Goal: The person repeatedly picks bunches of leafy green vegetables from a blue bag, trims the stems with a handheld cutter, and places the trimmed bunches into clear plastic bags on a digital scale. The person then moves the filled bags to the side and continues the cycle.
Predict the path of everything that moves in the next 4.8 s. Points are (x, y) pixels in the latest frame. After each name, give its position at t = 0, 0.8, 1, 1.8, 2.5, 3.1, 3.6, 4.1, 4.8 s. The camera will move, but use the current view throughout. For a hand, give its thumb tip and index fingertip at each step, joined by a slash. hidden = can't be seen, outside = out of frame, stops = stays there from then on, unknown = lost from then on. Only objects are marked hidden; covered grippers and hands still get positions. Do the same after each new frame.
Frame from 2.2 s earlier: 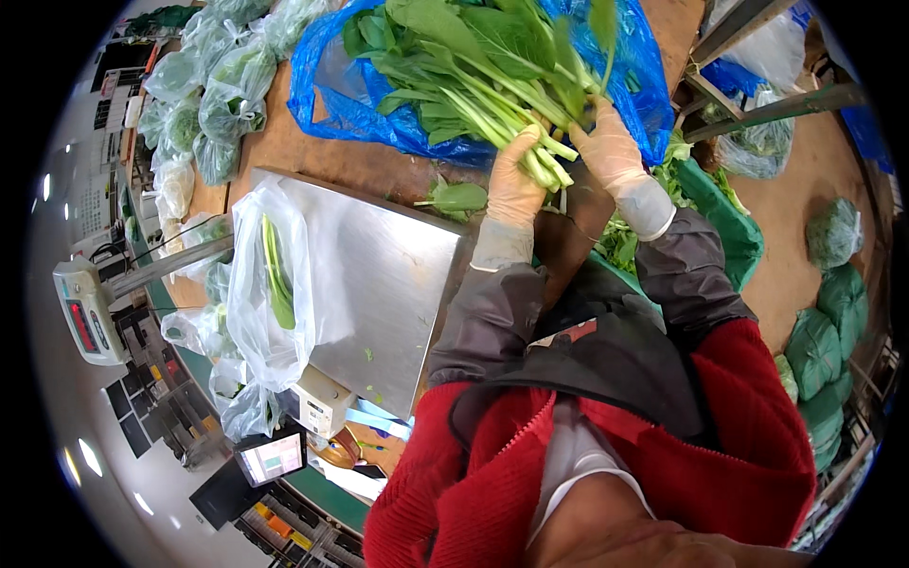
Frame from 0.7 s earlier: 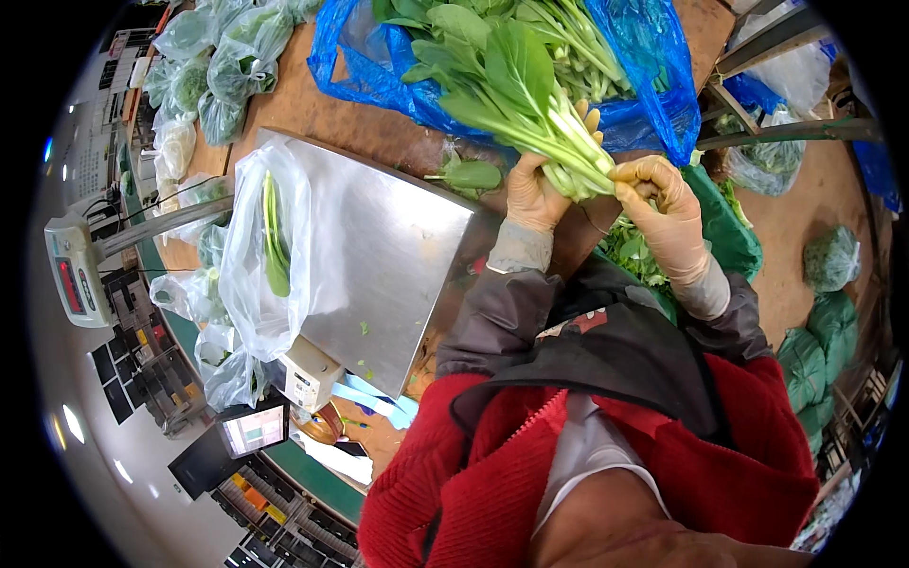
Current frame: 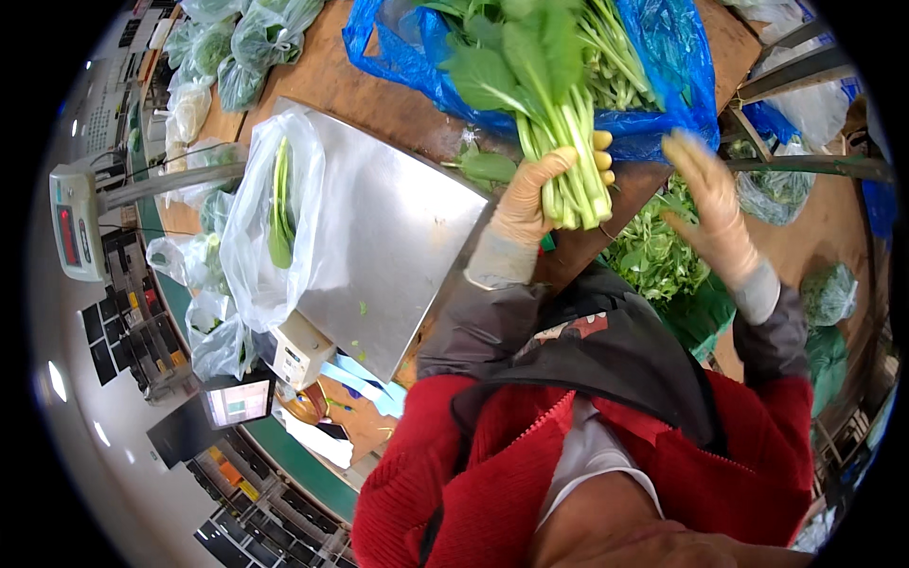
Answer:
bunch of leafy greens: (547, 114) (246, 382) (263, 347) (253, 229) (249, 276) (245, 258) (254, 260) (241, 286) (340, 189)
clear plastic bag: (273, 220) (279, 206) (249, 232) (243, 256) (269, 246) (298, 215) (234, 261) (272, 238) (303, 218)
single leafy green stalk: (281, 206) (281, 206) (281, 206) hidden hidden hidden (277, 173) (258, 192) (251, 204)
left hand: (567, 151)/(586, 123) (230, 244)/(215, 240) (216, 252)/(186, 253) (263, 324)/(267, 314) (249, 344)/(232, 341) (230, 214)/(229, 208) (185, 255)/(176, 245) (189, 263)/(172, 255) (321, 207)/(311, 191)
right hand: (674, 206)/(667, 147) (300, 237)/(306, 244) (280, 226)/(284, 245) (267, 120)/(280, 116) (274, 163)/(243, 162) (314, 172)/(299, 164) (296, 174)/(285, 171) (268, 160)/(282, 152) (244, 187)/(252, 196)

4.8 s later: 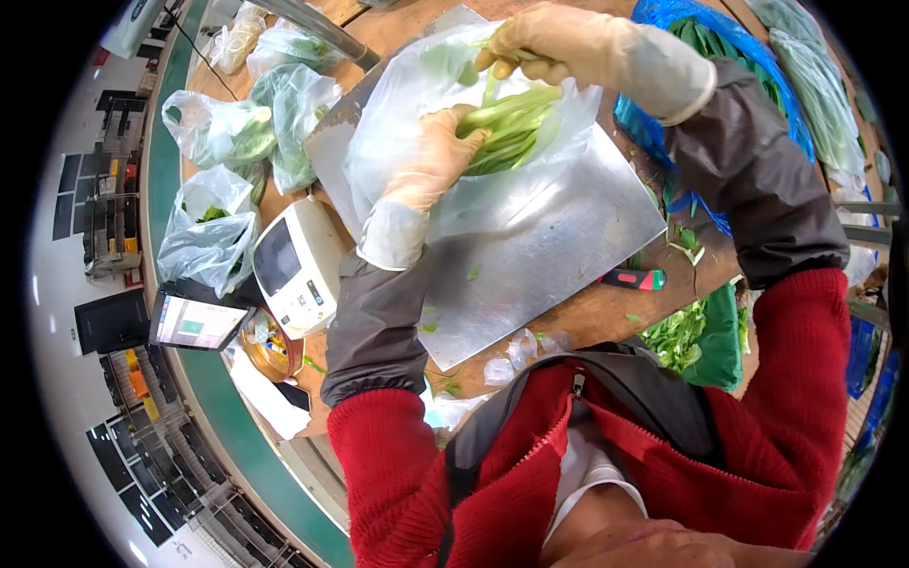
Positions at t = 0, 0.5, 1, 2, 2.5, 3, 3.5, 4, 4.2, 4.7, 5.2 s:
bunch of leafy greens: (500, 131) (472, 133) (479, 144) (460, 138) stops
clear plastic bag: (469, 131) (469, 131) (452, 137) (479, 112) stops
single leafy green stalk: (490, 68) (695, 302) hidden hidden hidden hidden hidden hidden hidden hidden hidden
bunch of leafy greens: hidden hidden hidden hidden (776, 164) (751, 131) (726, 119) (751, 141) (746, 140) (758, 164) (749, 132)
green leaf with stem: hidden hidden hidden hidden (819, 185) (801, 273) (766, 356) hidden hidden hidden hidden
left hand: (485, 136)/(474, 113) (464, 131)/(461, 110) (479, 154)/(469, 127) (757, 224)/(769, 218) (774, 198)/(772, 202) (751, 185)/(754, 189) (736, 171)/(747, 176) (763, 207)/(770, 194) (764, 210)/(768, 194) (781, 211)/(789, 217) (768, 197)/(773, 187)
right hand: (493, 44)/(485, 62) (745, 210)/(719, 173) (504, 88)/(497, 84) (772, 201)/(784, 191) (768, 239)/(767, 232) (769, 236)/(775, 209) (763, 337)/(762, 325) (748, 231)/(740, 223) (738, 233)/(731, 224) (781, 277)/(779, 268) (755, 216)/(753, 202)

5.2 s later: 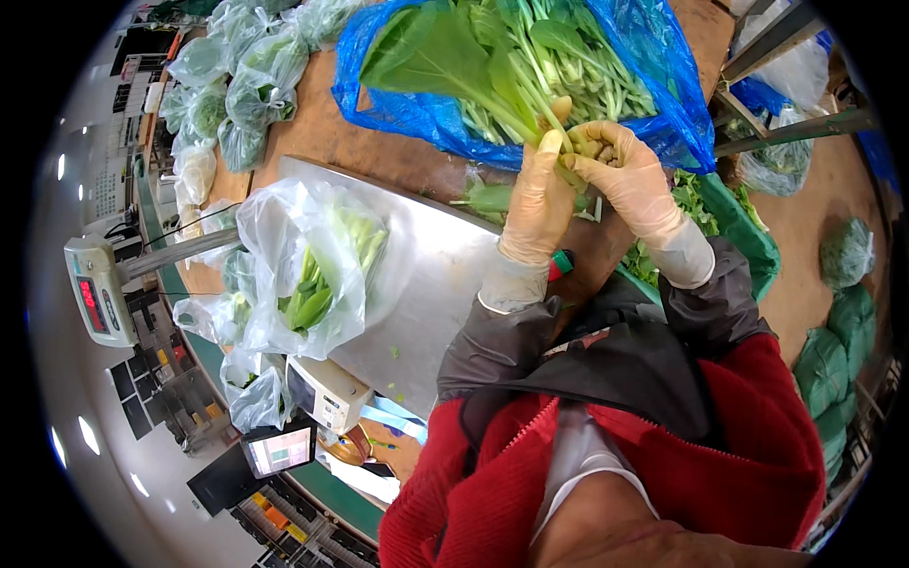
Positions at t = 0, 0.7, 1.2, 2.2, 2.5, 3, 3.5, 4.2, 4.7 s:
bunch of leafy greens: (486, 88) (419, 126) (462, 79) (433, 107) (522, 111) (485, 145) (491, 163) (491, 168) (483, 170)
left hand: (550, 137)/(571, 106) (484, 149)/(492, 121) (501, 104)/(500, 91) (500, 125)/(506, 107) (537, 164)/(544, 143) (524, 179)/(527, 154) (482, 200)/(514, 147) (484, 198)/(516, 158) (488, 209)/(512, 164)
right hand: (567, 161)/(571, 138) (702, 235)/(696, 227) (582, 76)/(579, 86) (618, 66)/(597, 75) (598, 168)/(606, 134) (574, 235)/(573, 177) (605, 179)/(611, 146) (611, 306)/(607, 299) (549, 219)/(561, 218)

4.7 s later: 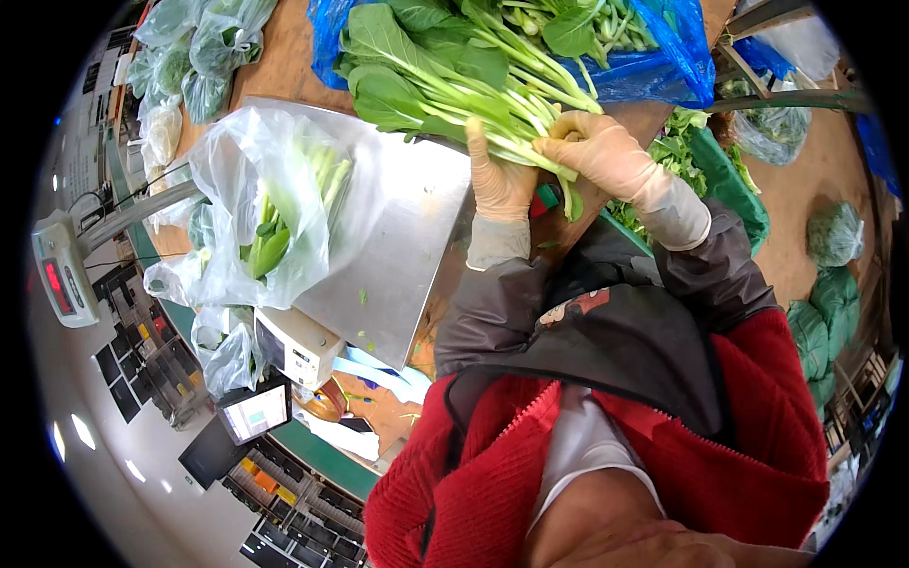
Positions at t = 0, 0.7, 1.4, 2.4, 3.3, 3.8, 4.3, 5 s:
bunch of leafy greens: (462, 88) (466, 87) (486, 90) (479, 97) (463, 103) (480, 98) stops
green leaf with stem: hidden (538, 107) (705, 112) hidden hidden hidden hidden hidden
green leaf with stem: hidden hidden hidden (629, 50) (665, 41) (677, 133) hidden hidden
left hand: (466, 128)/(495, 85) (488, 109)/(510, 85) (500, 111)/(517, 76) (489, 123)/(517, 91) (475, 129)/(504, 91) (497, 125)/(528, 86) (486, 127)/(508, 97) (459, 135)/(504, 87)
right hand: (537, 144)/(549, 146) (545, 153)/(570, 157) (725, 208)/(734, 189) (617, 125)/(614, 115) (636, 55)/(610, 66) (697, 192)/(688, 209) (567, 95)/(558, 100) (668, 129)/(644, 138)

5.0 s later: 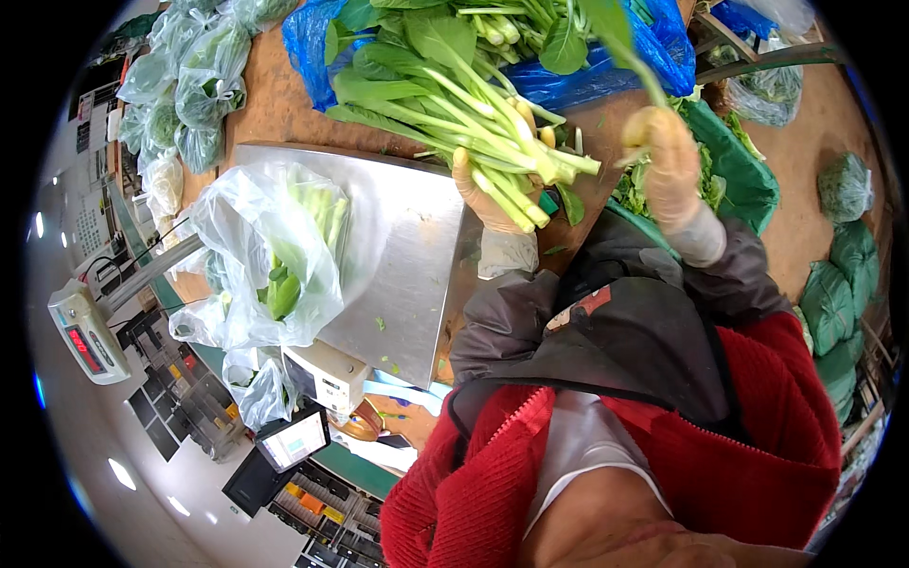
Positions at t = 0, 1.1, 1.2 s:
right hand: (654, 118)/(632, 131) (555, 134)/(554, 127) (561, 130)/(559, 121)

